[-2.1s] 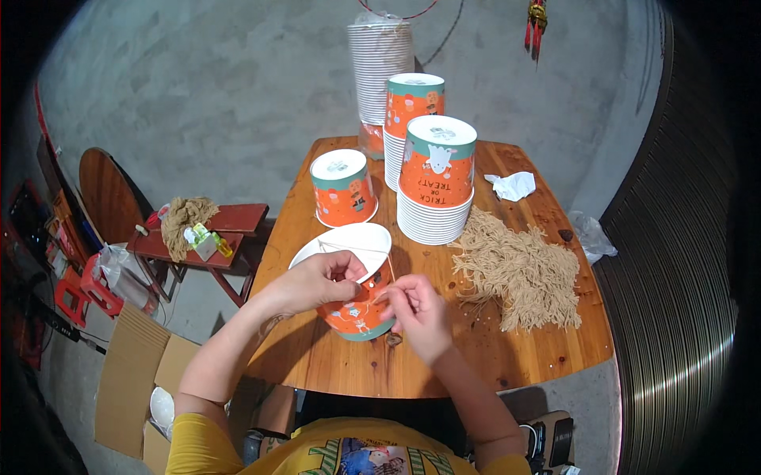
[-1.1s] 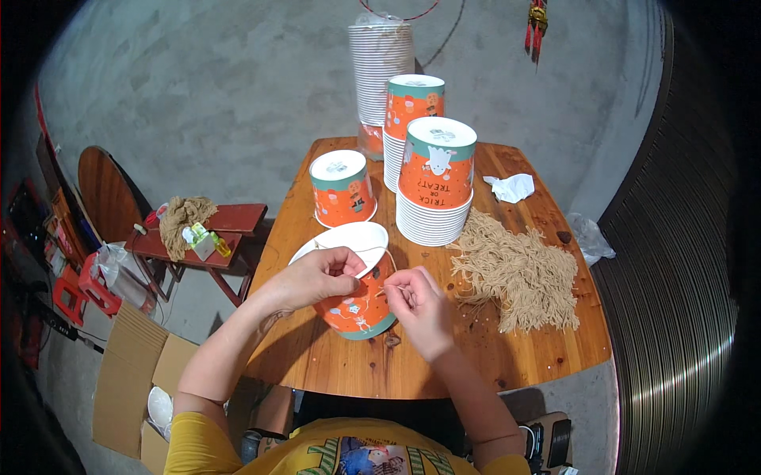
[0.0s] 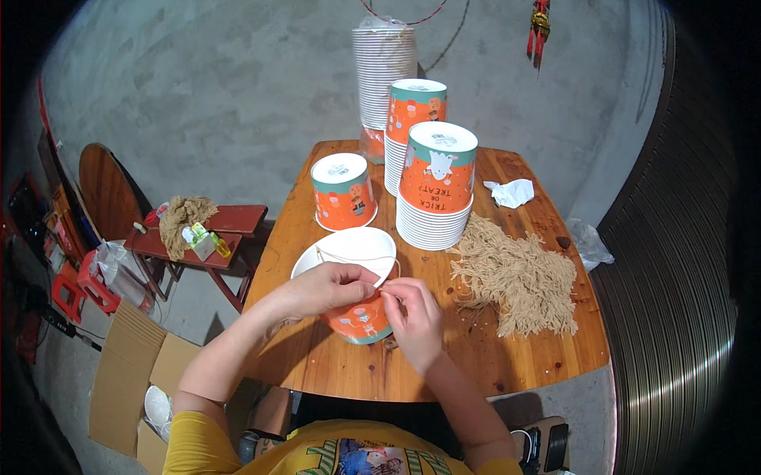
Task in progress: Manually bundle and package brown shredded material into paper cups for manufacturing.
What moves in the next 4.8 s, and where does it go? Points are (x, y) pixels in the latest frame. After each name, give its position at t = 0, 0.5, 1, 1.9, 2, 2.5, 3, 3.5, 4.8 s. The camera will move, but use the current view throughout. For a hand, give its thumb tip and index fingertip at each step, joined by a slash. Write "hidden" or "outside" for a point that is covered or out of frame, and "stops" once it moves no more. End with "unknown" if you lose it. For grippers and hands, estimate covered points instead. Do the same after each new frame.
strand of brown twine: (390, 259) (406, 283) (395, 278) (414, 272) (414, 271) (412, 278) (404, 282) (401, 287) (409, 281)
left hand: (370, 292)/(378, 286) (389, 295)/(386, 298) (410, 279)/(408, 278) (412, 281)/(415, 282) (412, 281)/(414, 282) (407, 284)/(411, 281) (406, 296)/(408, 275) (401, 296)/(396, 287) (409, 290)/(405, 275)
right hand: (384, 294)/(391, 287) (418, 310)/(420, 303) (410, 284)/(409, 280) (422, 300)/(428, 296) (421, 300)/(427, 296) (414, 298)/(417, 292) (411, 291)/(420, 285) (410, 292)/(418, 287) (416, 289)/(419, 282)

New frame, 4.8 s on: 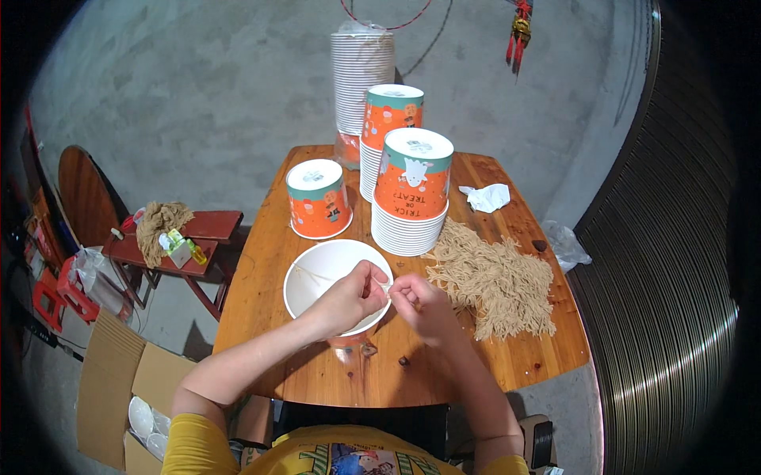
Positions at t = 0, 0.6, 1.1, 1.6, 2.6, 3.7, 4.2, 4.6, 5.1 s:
orange Halloween paper bucket: (339, 292) (339, 292) (339, 292) (339, 295) (324, 314) (313, 190) stops
orange Halloween paper bucket: (414, 173) (414, 173) (414, 173) (414, 173) (414, 173) (414, 173) (412, 173) (434, 101) (364, 252)
strand of brown twine: (385, 289) (387, 290) (380, 291) (375, 318) (371, 346) (336, 218) hidden hidden hidden
left hand: (385, 298)/(381, 282) (379, 297)/(379, 295) (377, 295)/(366, 294) (351, 350)/(347, 337) (309, 274)/(318, 259) (308, 200)/(282, 162) (381, 235)/(365, 195) (399, 210)/(377, 169) (363, 293)/(371, 279)
right hand: (392, 296)/(395, 289) (398, 297)/(400, 288) (394, 302)/(398, 297) (390, 300)/(385, 295) (382, 285)/(373, 282) (344, 197)/(350, 176) (407, 158)/(418, 147) (468, 104)/(478, 88) (467, 293)/(460, 286)

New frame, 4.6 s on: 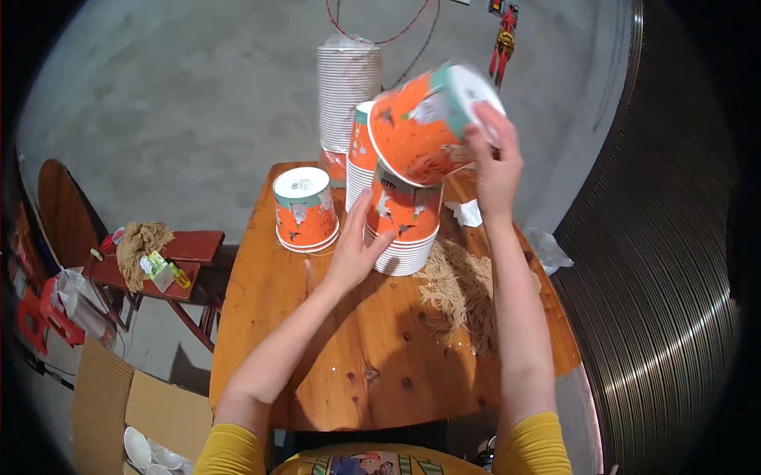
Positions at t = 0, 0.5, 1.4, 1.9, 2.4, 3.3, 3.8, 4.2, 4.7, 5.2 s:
orange Halloween paper bucket: (430, 123) (360, 279) (355, 297) (349, 296) (342, 295) stops
strand of brown twine: hidden hidden hidden hidden hidden (401, 321) (415, 390) (414, 364) (412, 363) (381, 369)
left hand: (393, 233)/(368, 192) (364, 321)/(371, 306) (362, 357)/(380, 337) (338, 343)/(354, 326) (290, 311)/(306, 302) (348, 336)/(361, 319) (334, 331)/(348, 314) (324, 333)/(338, 318) (331, 312)/(341, 296) (347, 315)/(354, 306)
right hand: (467, 129)/(475, 111) (460, 309)/(453, 303) (444, 313)/(444, 312) (445, 310)/(445, 307) (450, 310)/(450, 307) (409, 316)/(410, 319) outside (474, 294)/(476, 294) (415, 318)/(414, 320) (364, 332)/(370, 337)

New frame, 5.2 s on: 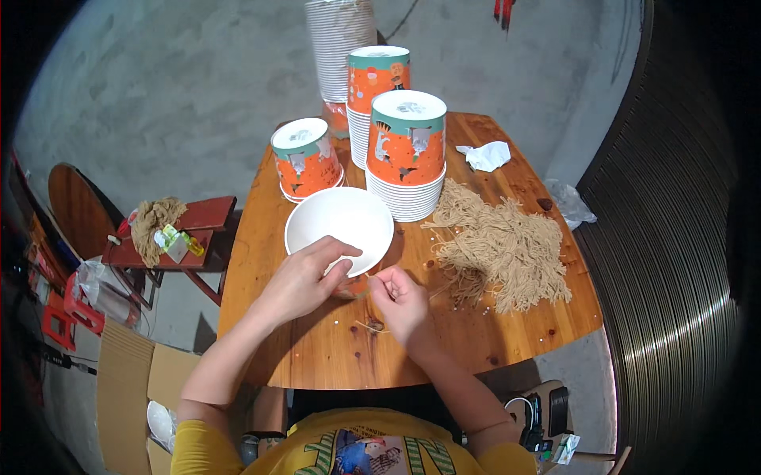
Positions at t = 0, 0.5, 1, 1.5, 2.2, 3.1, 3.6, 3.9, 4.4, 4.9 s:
strand of brown twine: (383, 322) (380, 324) (381, 299) (390, 331) (396, 333) (384, 261) (375, 254) (409, 296) (406, 310) (403, 311)
left hand: (346, 263)/(355, 253) (362, 267)/(363, 271) (356, 253)/(351, 257) (362, 248)/(370, 242) (367, 250)/(356, 254) (382, 251)/(388, 260) (372, 249)/(376, 255) (370, 262)/(377, 250) (371, 259)/(375, 239) (363, 257)/(369, 238)
right hand: (369, 281)/(376, 288) (368, 276)/(371, 282) (381, 272)/(383, 280) (371, 254)/(374, 254) (367, 254)/(372, 255) (380, 228)/(369, 236) (368, 262)/(376, 264) (395, 235)/(385, 246) (377, 253)/(381, 250) (375, 255)/(378, 258)

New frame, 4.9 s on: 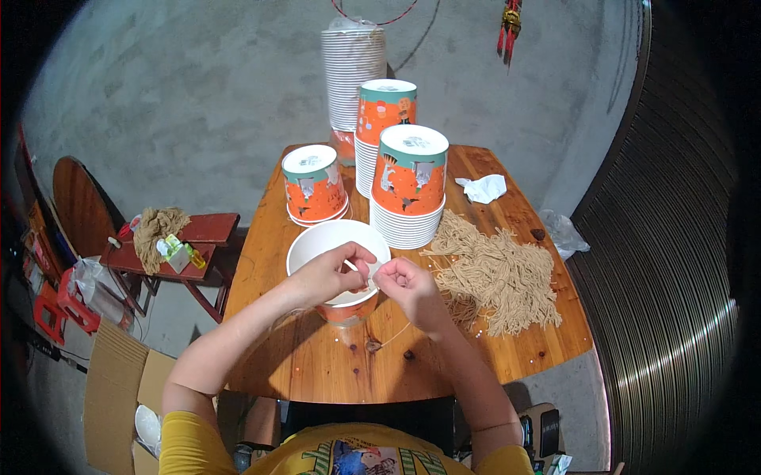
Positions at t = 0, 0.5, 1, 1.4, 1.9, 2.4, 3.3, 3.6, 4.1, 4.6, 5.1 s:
orange Halloween paper bucket: (340, 271) (340, 271) (340, 271) (340, 271) (340, 271) (340, 271) (340, 271) (340, 271) (340, 271) (340, 271) (371, 281)
strand of brown twine: (402, 329) (402, 330) (401, 331) (400, 333) (399, 333) (399, 333) (402, 326) (399, 330) (388, 312) (391, 319) (394, 339)
left hand: (365, 279)/(371, 262) (369, 287)/(364, 285) (363, 287)/(361, 279) (367, 286)/(362, 277) (367, 284)/(365, 271) (370, 285)/(370, 259) (370, 287)/(373, 272) (368, 287)/(370, 273) (359, 285)/(364, 273) (371, 294)/(364, 285) (344, 315)/(342, 310)
right hand: (377, 278)/(379, 281) (376, 279)/(378, 280) (374, 285)/(380, 282) (375, 286)/(381, 285) (380, 283)/(383, 281) (385, 284)/(388, 277) (390, 292)/(386, 298) (377, 295)/(381, 291) (381, 296)/(389, 290) (384, 295)/(391, 289) (367, 290)/(370, 287)

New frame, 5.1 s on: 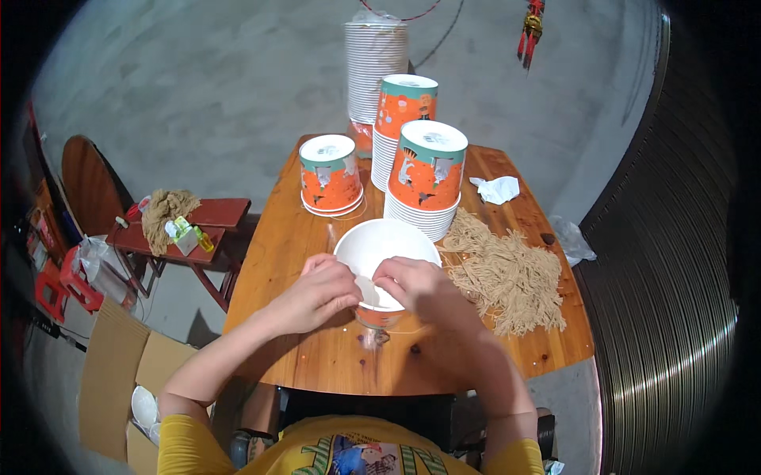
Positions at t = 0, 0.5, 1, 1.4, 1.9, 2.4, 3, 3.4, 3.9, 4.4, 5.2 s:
orange Halloween paper bucket: (385, 272) (377, 264) (373, 265) (394, 264) (368, 280) (368, 280) (368, 280) (356, 274) (349, 273) (352, 278) (359, 280)
strand of brown twine: (404, 331) (385, 328) (389, 303) (392, 280) (396, 247) (404, 245) (390, 278) (406, 265) (361, 282) (358, 297) (373, 299)
left hand: (357, 305)/(354, 299) (356, 285)/(349, 282) (381, 298)/(374, 286) (378, 297)/(374, 294) (326, 254)/(335, 251) (403, 320)/(409, 331) (400, 291)/(391, 276) (368, 305)/(370, 294) (330, 281)/(341, 262) (336, 291)/(349, 270) (346, 295)/(363, 277)
right hand: (381, 281)/(384, 278) (380, 256)/(386, 255) (397, 247)/(406, 253) (411, 243)/(417, 250) (476, 233)/(465, 227) (454, 231)/(445, 225) (407, 285)/(404, 280) (460, 251)/(448, 258) (366, 293)/(371, 288) (368, 298)/(373, 288) (374, 302)/(381, 293)

